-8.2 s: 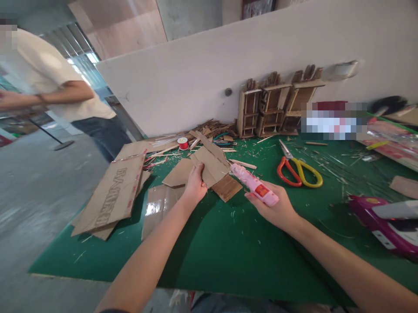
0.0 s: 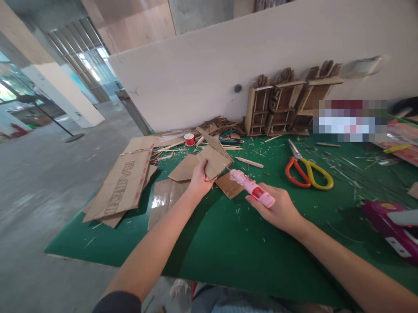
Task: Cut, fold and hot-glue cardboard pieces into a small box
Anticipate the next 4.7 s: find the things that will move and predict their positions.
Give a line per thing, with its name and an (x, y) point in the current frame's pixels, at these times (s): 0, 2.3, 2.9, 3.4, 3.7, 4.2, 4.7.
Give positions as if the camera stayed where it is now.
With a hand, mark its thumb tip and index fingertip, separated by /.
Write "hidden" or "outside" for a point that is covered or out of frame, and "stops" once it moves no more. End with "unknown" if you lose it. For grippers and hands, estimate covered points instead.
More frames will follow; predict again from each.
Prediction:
pink hot glue gun: (252, 189) (242, 197) (256, 182) (254, 182) (254, 181) (266, 164) (270, 141)
folded L-shaped cardboard piece: (214, 156) (215, 155) (207, 148) (209, 147) (208, 148) (197, 144) (202, 140)
left hand: (208, 159)/(207, 161) (208, 159)/(208, 159) (198, 155)/(194, 150) (198, 155)/(195, 150) (198, 155)/(195, 150) (189, 153)/(185, 149) (197, 153)/(193, 150)
right hand: (247, 197)/(257, 202) (241, 205)/(242, 202) (252, 190)/(262, 197) (250, 189)/(263, 198) (250, 190)/(257, 194) (263, 174)/(266, 170) (266, 150)/(266, 144)

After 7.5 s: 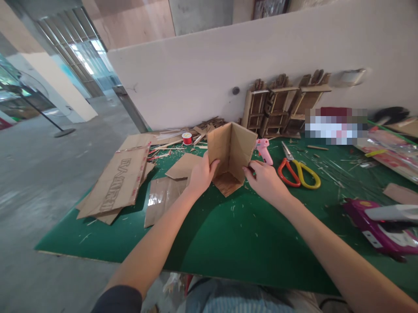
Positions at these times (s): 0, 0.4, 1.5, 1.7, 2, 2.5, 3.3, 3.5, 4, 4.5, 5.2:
pink hot glue gun: (263, 148) (263, 148) (263, 148) (263, 148) (263, 148) (263, 148) (263, 148) (263, 148) (260, 146) (271, 138) (239, 170)
folded L-shaped cardboard piece: (231, 150) (232, 151) (232, 152) (232, 152) (238, 152) (240, 155) (234, 156) (229, 153) (229, 151) (229, 150) (226, 149)
small brown cardboard square: (227, 184) (227, 184) (227, 184) (227, 184) (233, 185) (239, 188) (241, 191) (235, 185) (230, 183) stops
left hand: (217, 161)/(211, 154) (219, 162)/(211, 155) (218, 163)/(212, 158) (218, 163)/(214, 157) (220, 165)/(221, 165) (228, 170)/(221, 155) (243, 188)/(220, 141) (234, 178)/(215, 138) (224, 178)/(219, 142) (224, 178)/(220, 144) (222, 181)/(220, 152)
right hand: (245, 168)/(248, 176) (245, 169)/(247, 176) (245, 170)/(248, 177) (244, 170)/(248, 178) (250, 167)/(251, 170) (249, 163)/(247, 165) (240, 171)/(238, 159) (243, 169)/(244, 154) (259, 156)/(268, 149) (268, 148)/(272, 144) (235, 178)/(244, 185)

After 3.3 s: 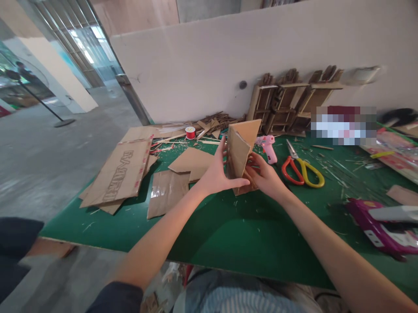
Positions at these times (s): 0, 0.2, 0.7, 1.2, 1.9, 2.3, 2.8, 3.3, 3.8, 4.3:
pink hot glue gun: (267, 145) (267, 145) (266, 143) (279, 135) (245, 165) (241, 164) (240, 164) (250, 164) (239, 163) hidden
folded L-shaped cardboard piece: (240, 151) (237, 148) (236, 146) stops
small brown cardboard square: (246, 186) (241, 180) (235, 178) stops
left hand: (249, 183)/(227, 135) (241, 173)/(222, 132) (230, 172)/(225, 137) (230, 173)/(226, 139) (227, 175)/(225, 147) (226, 176)/(223, 145) (226, 175)/(223, 142) stops
right hand: (245, 167)/(244, 155) (248, 165)/(250, 150) (264, 153)/(273, 146) (275, 144)/(279, 141) (240, 173)/(248, 181) (236, 172)/(244, 180) (235, 172)/(244, 181) (246, 172)/(246, 177) (236, 172)/(241, 179) unknown

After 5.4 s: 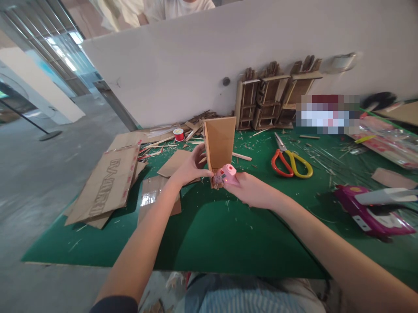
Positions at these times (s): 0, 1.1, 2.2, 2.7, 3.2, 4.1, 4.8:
pink hot glue gun: (226, 175) (236, 167) (229, 169) (228, 168) (228, 171) (228, 162) (229, 166)
right hand: (226, 185)/(233, 191) (232, 179)/(245, 187) (227, 179)/(241, 185) (226, 178)/(237, 184) (229, 179)/(238, 184) (227, 172)/(233, 175) (228, 174)/(235, 179)

